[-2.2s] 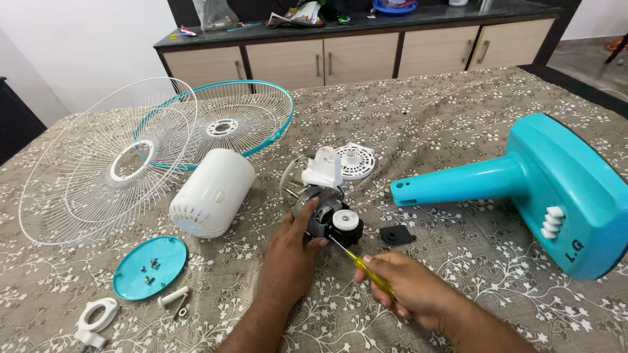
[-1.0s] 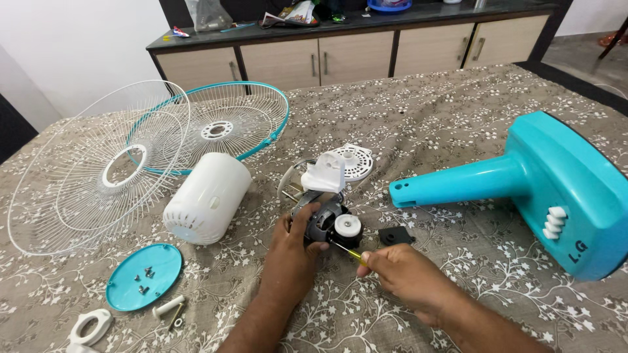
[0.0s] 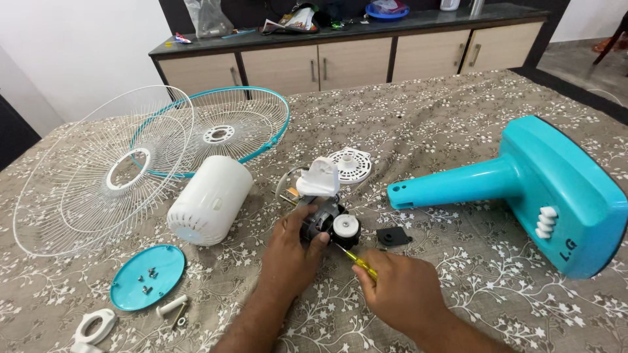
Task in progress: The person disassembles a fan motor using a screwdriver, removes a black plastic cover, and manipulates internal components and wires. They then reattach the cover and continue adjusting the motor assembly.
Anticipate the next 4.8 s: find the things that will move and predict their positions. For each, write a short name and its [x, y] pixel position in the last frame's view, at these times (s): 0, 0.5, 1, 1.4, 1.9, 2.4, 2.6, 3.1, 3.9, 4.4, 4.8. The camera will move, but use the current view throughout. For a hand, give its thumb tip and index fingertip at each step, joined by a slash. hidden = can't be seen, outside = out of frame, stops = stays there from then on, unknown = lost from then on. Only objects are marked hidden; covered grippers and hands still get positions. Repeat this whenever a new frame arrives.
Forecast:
yellow-handled screwdriver: [361, 264] [355, 254] [347, 250] [352, 247] [348, 248] [345, 252] [348, 250] [347, 251] [349, 258] [358, 263] [354, 262]
fan motor assembly with white bracket and gear: [325, 211] [322, 204] [316, 201] [318, 199] [317, 199] [316, 201] stops
left hand: [326, 235]/[311, 208] [325, 218]/[285, 186] [321, 211]/[308, 208] [324, 211]/[309, 205] [322, 211]/[306, 208] [320, 213]/[307, 208] [321, 212]/[307, 206] [321, 212]/[308, 209] [322, 217]/[303, 203] [321, 214]/[305, 203] [323, 217]/[303, 198]
right hand: [355, 270]/[365, 261] [359, 249]/[365, 279] [347, 247]/[353, 273] [349, 252]/[366, 260] [346, 255]/[360, 254] [351, 254]/[355, 273] [353, 248]/[360, 268] [346, 260]/[363, 261] [342, 262]/[346, 266] [353, 249]/[344, 267] [355, 252]/[344, 266]

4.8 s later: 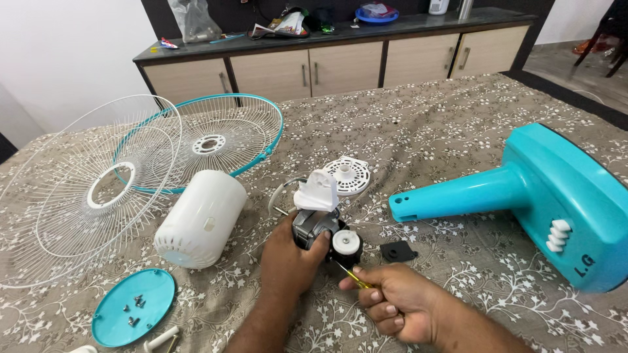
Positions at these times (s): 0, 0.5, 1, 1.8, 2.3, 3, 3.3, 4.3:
yellow-handled screwdriver: [360, 282] [358, 286] [356, 284] [358, 274] [356, 265] [348, 264] [352, 267] [354, 269]
right hand: [361, 272]/[349, 288] [359, 273]/[348, 292] [360, 271]/[349, 292] [359, 269]/[356, 286] [359, 269]/[370, 283] [356, 276]/[355, 262] [350, 276]/[363, 271] [356, 273]/[355, 281]

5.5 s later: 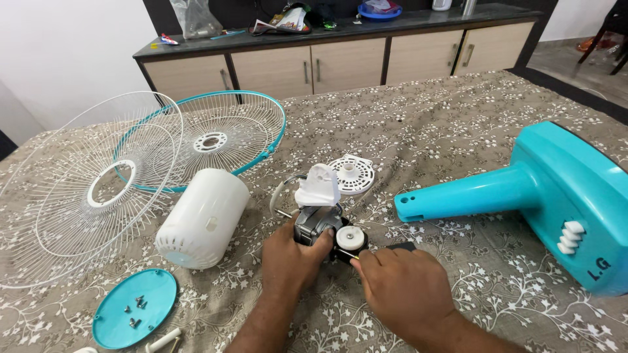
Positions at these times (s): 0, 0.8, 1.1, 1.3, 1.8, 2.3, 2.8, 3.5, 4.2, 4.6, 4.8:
yellow-handled screwdriver: [355, 258] [359, 261] [365, 271] [360, 264] [356, 257] [356, 259] [384, 239] [440, 237] [455, 247] stops
left hand: [329, 232]/[308, 216] [327, 233]/[308, 216] [326, 232]/[311, 216] [327, 231]/[312, 218] [328, 233]/[310, 220] [328, 232]/[309, 223] [329, 234]/[313, 221] [322, 237]/[301, 208] [305, 237]/[295, 205] stops
right hand: [356, 268]/[371, 269] [366, 266]/[359, 260] [367, 261]/[361, 288] [366, 256]/[367, 285] [361, 262]/[380, 279] [358, 272]/[374, 277] [394, 246]/[403, 255] [428, 237]/[436, 226] [395, 267]/[398, 257] [380, 259]/[380, 262] [360, 243]/[354, 239]

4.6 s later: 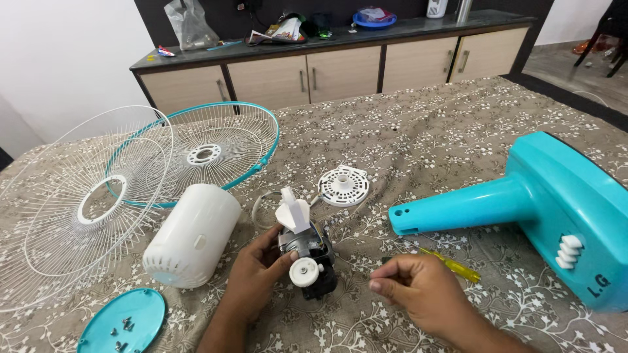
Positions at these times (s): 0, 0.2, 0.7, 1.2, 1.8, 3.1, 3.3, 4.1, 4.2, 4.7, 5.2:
yellow-handled screwdriver: [453, 266] [453, 266] [453, 266] [453, 266] [453, 266] [444, 261] [443, 261] [366, 294] [366, 291] [365, 296] [366, 287]
left hand: [295, 256]/[285, 223] [295, 256]/[285, 225] [294, 257]/[282, 224] [293, 257]/[282, 224] [293, 258]/[284, 224] [293, 259]/[282, 226] [295, 260]/[283, 226] [294, 260]/[281, 231] [291, 261]/[277, 231] [292, 260]/[280, 230] [302, 269]/[283, 236]
right hand: [371, 282]/[371, 285] [350, 265]/[344, 261] [339, 259]/[333, 253] [332, 270]/[330, 265] [328, 272]/[328, 271] [422, 271]/[426, 263] [442, 277]/[447, 252] [362, 307]/[361, 280] [364, 306]/[361, 280] [363, 307]/[360, 286] [379, 297]/[371, 292]

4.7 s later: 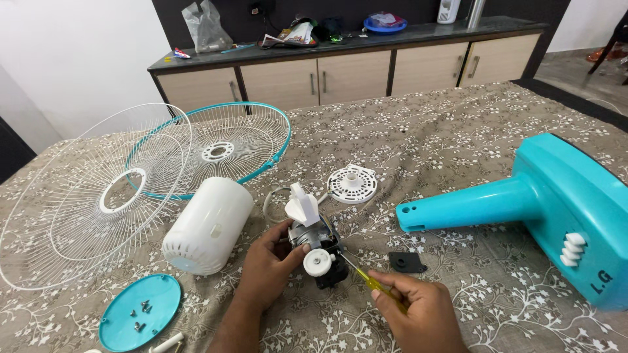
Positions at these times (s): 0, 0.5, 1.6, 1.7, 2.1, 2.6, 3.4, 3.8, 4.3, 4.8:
yellow-handled screwdriver: [376, 285] [377, 278] [383, 275] [390, 278] [383, 274] [383, 272] [385, 279] [381, 275] stops
left hand: [307, 249]/[295, 221] [317, 257]/[298, 226] [321, 255]/[296, 223] [322, 255]/[296, 221] [320, 253]/[294, 224] [320, 253]/[294, 224] [319, 252]/[293, 224] stops
right hand: [375, 294]/[372, 275] [389, 286]/[381, 282] [388, 274]/[396, 294] [381, 284]/[395, 278] [391, 277]/[401, 298] [397, 282]/[404, 298] [383, 292]/[395, 291] [383, 276]/[396, 297] stops

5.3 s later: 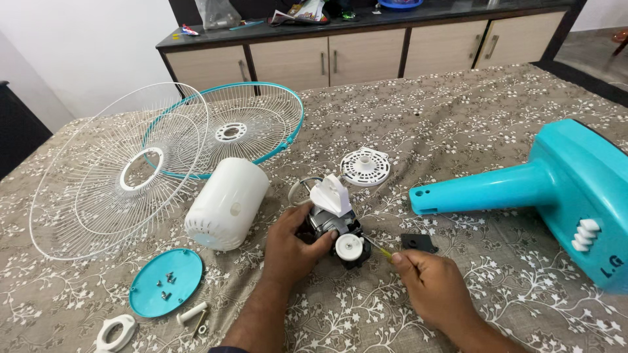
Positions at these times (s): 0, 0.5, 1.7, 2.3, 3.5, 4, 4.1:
right hand: [392, 259]/[398, 275] [398, 259]/[399, 260] [399, 263]/[397, 246] [380, 265]/[392, 260] [390, 261]/[401, 260] [395, 251]/[394, 263] [385, 259]/[394, 260]

